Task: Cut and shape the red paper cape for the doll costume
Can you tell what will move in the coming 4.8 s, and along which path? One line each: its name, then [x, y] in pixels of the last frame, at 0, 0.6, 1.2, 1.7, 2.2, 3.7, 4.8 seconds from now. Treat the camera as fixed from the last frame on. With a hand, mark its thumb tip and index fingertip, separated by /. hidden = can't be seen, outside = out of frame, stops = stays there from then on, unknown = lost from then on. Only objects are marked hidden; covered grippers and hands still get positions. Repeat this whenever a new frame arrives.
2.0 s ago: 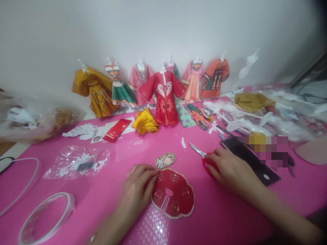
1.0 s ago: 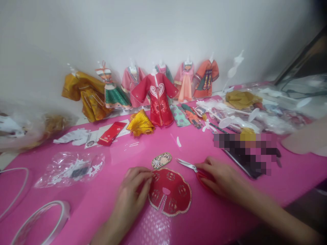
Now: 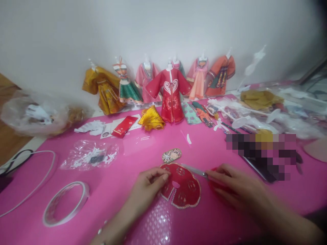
red-handled scissors: [207, 176] [204, 199] [216, 213] [212, 214] [212, 213] [220, 207] [224, 192]
red scalloped paper cape: [180, 186] [180, 186] [180, 186] [180, 186] [180, 186] [180, 186] [191, 206]
left hand: [170, 175]/[170, 179] [176, 182]/[170, 195] [180, 194]/[173, 206] [181, 195]/[173, 209] [181, 195]/[173, 209] [157, 168]/[158, 175] [198, 241]/[197, 204]
right hand: [216, 185]/[205, 178] [216, 207]/[203, 201] [230, 228]/[211, 210] [227, 229]/[209, 214] [227, 224]/[209, 213] [237, 224]/[219, 210] [235, 204]/[222, 195]

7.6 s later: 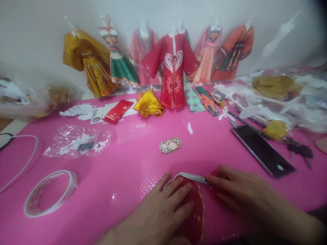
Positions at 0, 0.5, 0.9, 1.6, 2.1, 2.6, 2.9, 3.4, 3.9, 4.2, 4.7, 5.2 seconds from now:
red-handled scissors: [207, 181] [208, 176] [209, 172] [196, 147] [199, 146] stops
small leopard-patterned oval piece: [170, 145] [170, 145] [170, 145] [170, 145] [170, 146] [169, 160] stops
left hand: outside/[196, 205] outside/[197, 207] [193, 240]/[199, 206] [159, 170]/[165, 170] [166, 156]/[168, 151] [167, 167]/[168, 163] [169, 173]/[169, 170] [172, 173]/[172, 162] [170, 175]/[172, 166] [170, 175]/[169, 166] [170, 175]/[170, 163] [170, 175]/[169, 168]

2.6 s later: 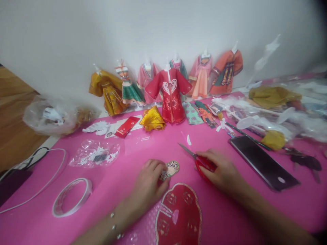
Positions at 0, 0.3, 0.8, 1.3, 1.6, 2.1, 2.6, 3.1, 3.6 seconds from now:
left hand: [167, 177]/[168, 173] [169, 183]/[169, 180] [171, 182]/[172, 172] [169, 185]/[171, 176] [170, 184]/[169, 175] [170, 184]/[170, 173] [169, 184]/[169, 178] [167, 182]/[167, 177] [170, 183]/[169, 177]

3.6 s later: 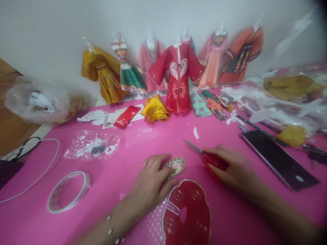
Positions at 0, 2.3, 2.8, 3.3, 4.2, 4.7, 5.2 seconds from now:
red-handled scissors: [205, 154] [202, 179] [205, 180] [215, 202] [218, 192] stops
left hand: [176, 179]/[175, 172] [171, 178]/[170, 174] [172, 177]/[170, 174] [166, 177]/[170, 173] [182, 213]/[189, 208] stops
right hand: [210, 162]/[203, 153] [208, 186]/[207, 187] [211, 190]/[204, 184] [229, 212]/[214, 203] [230, 202]/[216, 193] [229, 202]/[215, 192] [228, 200]/[214, 191]

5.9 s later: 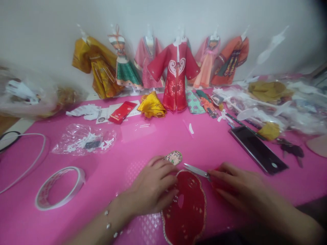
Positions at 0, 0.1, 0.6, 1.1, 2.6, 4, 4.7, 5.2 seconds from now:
red-handled scissors: [210, 176] [207, 176] [197, 171] [195, 169] hidden [210, 182] [210, 182] [212, 177]
left hand: [177, 187]/[180, 184] [167, 172]/[171, 173] [167, 169]/[171, 168] [168, 169]/[170, 168] [172, 177]/[176, 173] [185, 203]/[187, 192] [184, 202]/[186, 192] [170, 173]/[174, 173]
right hand: [219, 183]/[207, 177] [216, 184]/[204, 176] [203, 177]/[200, 178] [201, 176]/[199, 176] unknown

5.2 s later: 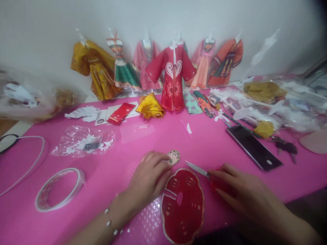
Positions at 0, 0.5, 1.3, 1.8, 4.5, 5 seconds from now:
red-handled scissors: [210, 175] [204, 168] [199, 164] [199, 164] hidden [195, 173]
left hand: [169, 172]/[173, 171] [166, 170]/[169, 165] [170, 174]/[176, 168] [170, 174]/[175, 170] [171, 172]/[169, 164] [171, 172]/[169, 165]
right hand: [218, 185]/[208, 175] [211, 177]/[203, 167] [205, 172]/[197, 162] [205, 171]/[198, 162] unknown

